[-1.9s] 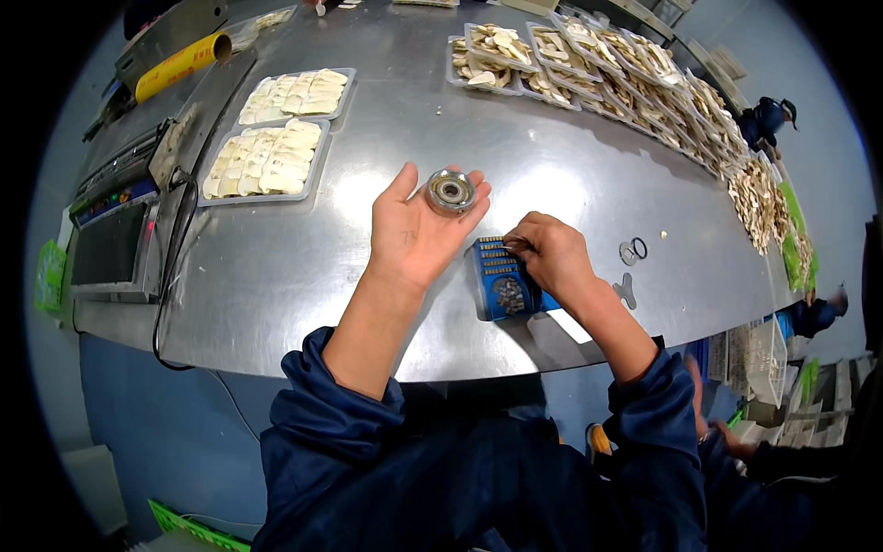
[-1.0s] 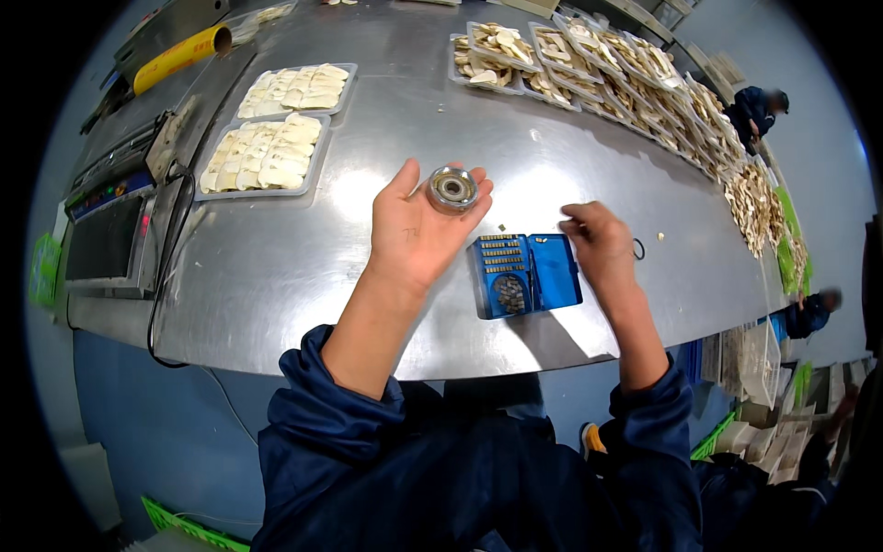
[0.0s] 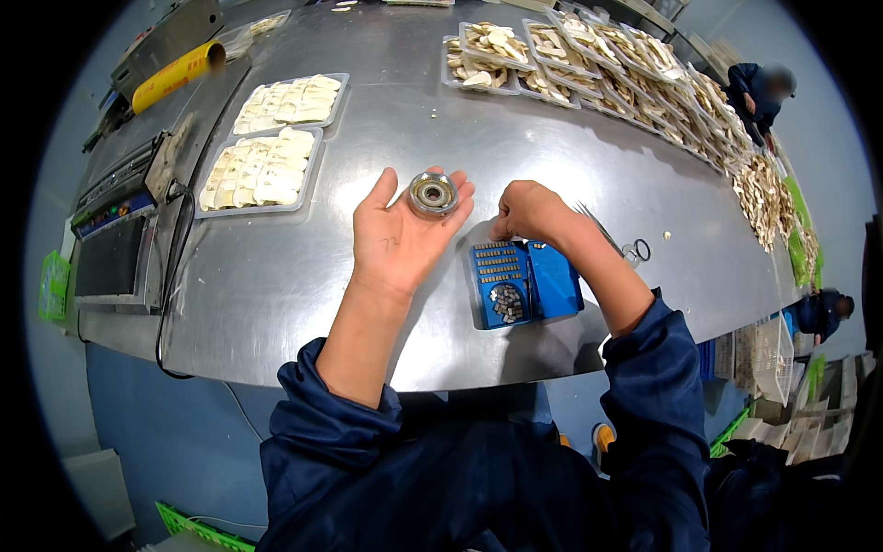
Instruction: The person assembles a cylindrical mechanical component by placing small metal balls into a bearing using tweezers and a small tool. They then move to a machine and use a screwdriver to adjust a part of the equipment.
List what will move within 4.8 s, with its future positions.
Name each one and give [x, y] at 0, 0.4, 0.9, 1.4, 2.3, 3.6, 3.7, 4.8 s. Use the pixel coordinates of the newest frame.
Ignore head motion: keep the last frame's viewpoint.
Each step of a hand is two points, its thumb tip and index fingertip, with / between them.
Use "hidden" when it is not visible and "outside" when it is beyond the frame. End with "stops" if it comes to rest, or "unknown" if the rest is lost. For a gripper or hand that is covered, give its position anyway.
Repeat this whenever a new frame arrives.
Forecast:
round steel bearing wheel: [432, 196] [433, 197] [437, 197] [438, 196] [438, 195] [464, 205] [464, 208] [478, 216]
small metal type piece: [499, 217] [519, 226] [509, 252] [506, 251] [500, 251] hidden hidden hidden
small metal type piece: [537, 246] [537, 246] hidden hidden hidden [561, 274] [560, 275] [548, 272]
left hand: [390, 175]/[440, 172] [393, 176]/[442, 173] [397, 174]/[443, 173] [397, 174]/[440, 173] [395, 173]/[441, 170] [417, 175]/[473, 177] [421, 177]/[475, 179] [438, 184]/[489, 189]
right hand: [500, 237]/[511, 226] [521, 216]/[520, 221] [514, 244]/[513, 249] [516, 241]/[515, 246] [513, 247]/[516, 249] [569, 275]/[562, 249] [568, 279]/[563, 251] [560, 279]/[550, 261]

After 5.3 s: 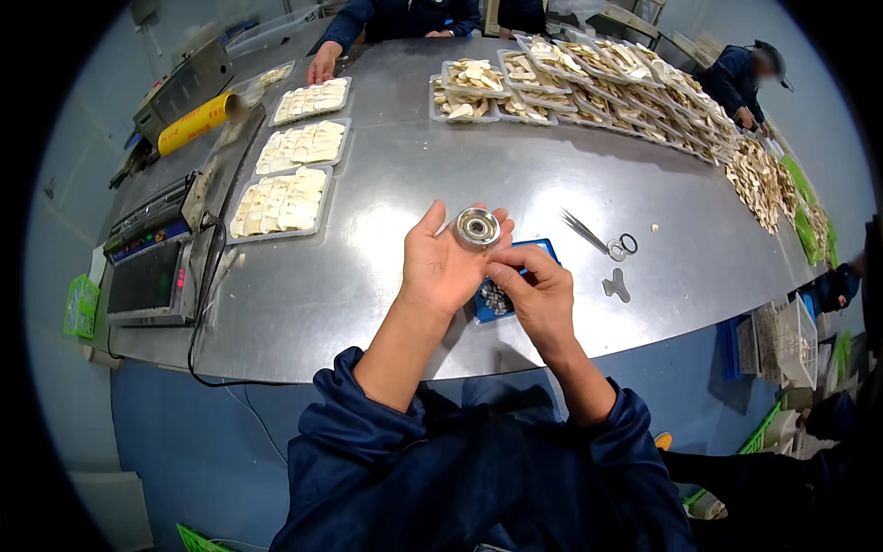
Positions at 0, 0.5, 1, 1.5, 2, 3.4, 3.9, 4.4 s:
round steel bearing wheel: [476, 228] [476, 231] [476, 232] [477, 233] [476, 228] [481, 232] [494, 242] [496, 244]
right hand: [493, 268]/[491, 261] [490, 270]/[494, 268] [496, 260]/[498, 260] [493, 258]/[498, 253] [512, 257]/[522, 249] [547, 241]/[564, 234] [514, 279]/[486, 205] [501, 268]/[494, 193]

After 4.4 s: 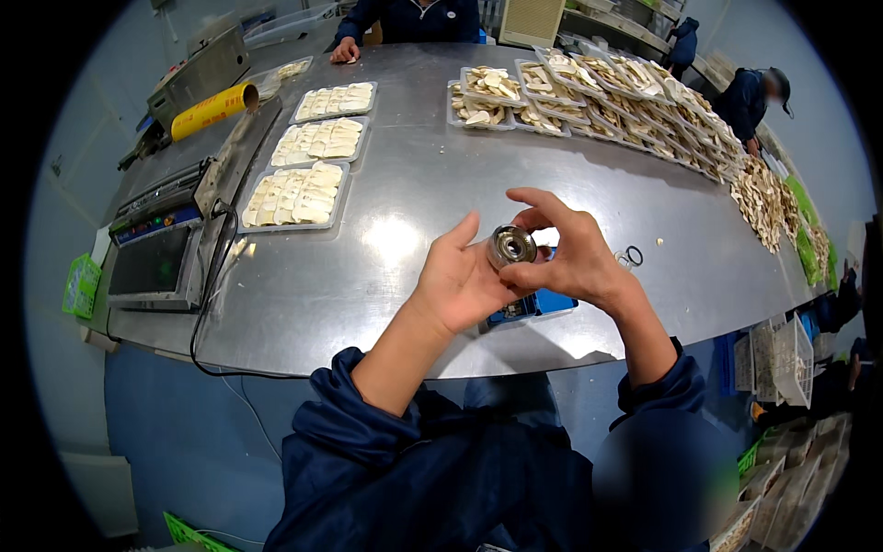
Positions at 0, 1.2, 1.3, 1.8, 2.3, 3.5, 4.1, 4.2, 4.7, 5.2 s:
round steel bearing wheel: [512, 248] [506, 243] [500, 244] [484, 230] [484, 233] [490, 244] stops
metal tweezers: hidden hidden hidden [586, 235] [592, 209] [508, 239] stops
left hand: [474, 218]/[531, 229] [468, 216]/[527, 218] [466, 215]/[522, 218] [453, 208]/[502, 209] [457, 210]/[500, 213] [466, 219]/[504, 221] stops
right hand: [516, 271]/[513, 199] [507, 269]/[513, 192] [509, 263]/[516, 194] [596, 242]/[598, 231] [598, 222]/[598, 220] [527, 249]/[529, 235] [526, 245]/[519, 229] [526, 247]/[515, 230] [523, 249]/[525, 234] [524, 248]/[525, 237]

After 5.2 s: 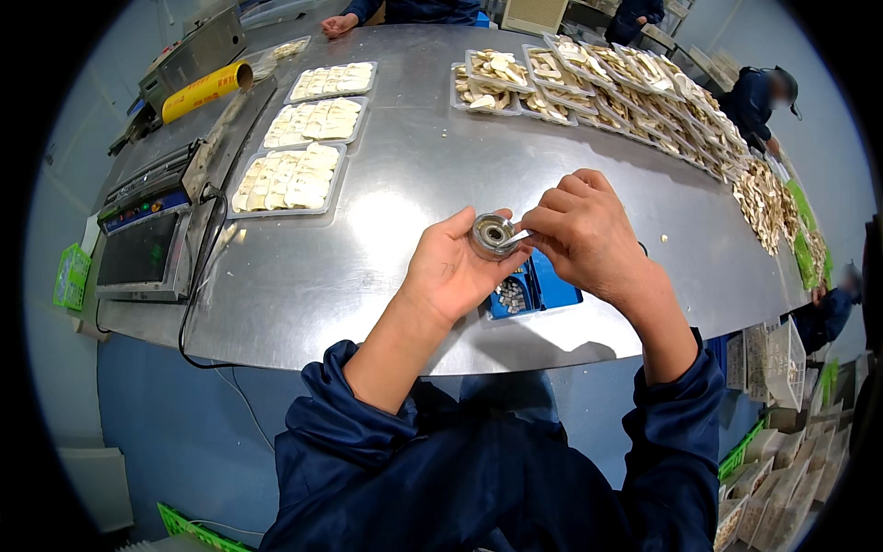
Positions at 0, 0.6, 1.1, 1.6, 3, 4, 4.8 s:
round steel bearing wheel: [494, 236] [493, 236] [493, 238] [495, 239] [481, 228] [482, 231] [452, 211]
metal tweezers: [521, 236] [523, 234] [523, 240] [523, 240] [527, 277] [504, 273] [533, 280]
left hand: [469, 210]/[509, 215] [469, 210]/[510, 215] [469, 211]/[511, 215] [471, 212]/[509, 216] [443, 205]/[490, 201] [444, 205]/[491, 205] [416, 190]/[461, 184]
right hand: [533, 242]/[536, 230] [537, 240]/[538, 227] [532, 245]/[532, 233] [534, 246]/[533, 233] [526, 290]/[539, 290] [509, 290]/[522, 302] [530, 300]/[538, 310]

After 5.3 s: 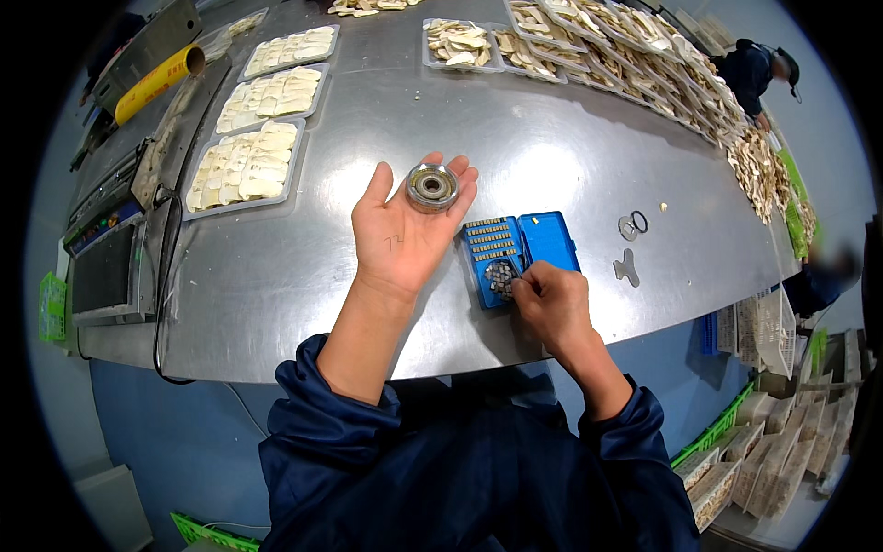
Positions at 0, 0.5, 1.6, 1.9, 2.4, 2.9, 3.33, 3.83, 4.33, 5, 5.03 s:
round steel bearing wheel: [432, 188] [435, 194] [469, 209] [469, 209] [469, 210] [451, 207] [451, 203] [451, 197] [455, 204] stops
metal tweezers: [526, 254] [527, 260] [554, 350] [549, 345] [544, 338] [660, 236] [606, 234] [635, 263] stops
small brass type piece: [535, 221] [535, 221] [535, 221] [535, 221] [535, 221] [535, 221] [535, 221] [539, 217] [586, 250] [568, 270] [568, 271]
left hand: [385, 169]/[440, 158] [390, 172]/[444, 160] [418, 180]/[484, 171] unknown
right hand: [519, 281]/[529, 293] [533, 276]/[538, 281] [515, 284]/[519, 293] [517, 283]/[518, 292] [515, 283]/[516, 295] [629, 238]/[618, 237] [593, 223]/[594, 222] [539, 218]/[541, 221] [583, 240]/[577, 249] [562, 272]/[563, 260] [561, 273]/[566, 261]

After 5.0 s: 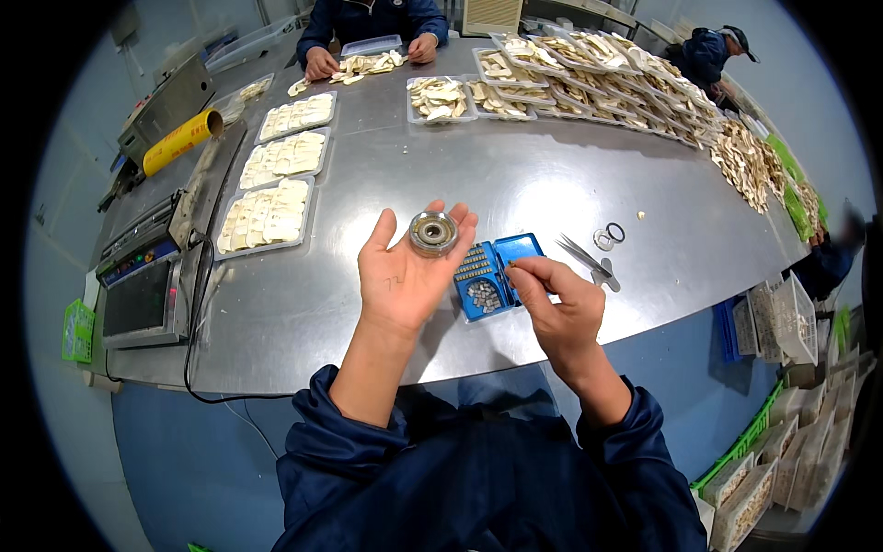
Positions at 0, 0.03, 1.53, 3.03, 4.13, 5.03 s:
round steel bearing wheel: [433, 233] [433, 233] [459, 244] [455, 237] [458, 251] [461, 255]
small brass type piece: [509, 266] [509, 266] [458, 264] hidden hidden hidden
left hand: [392, 213]/[441, 204] [392, 213]/[441, 204] [415, 223]/[465, 214] [412, 216]/[468, 206] [426, 230]/[474, 221] [442, 236]/[472, 229]
right hand: [516, 274]/[517, 265] [516, 275]/[519, 265] [475, 269]/[483, 271] [496, 273]/[520, 231] [464, 273]/[491, 213] [620, 240]/[622, 235]

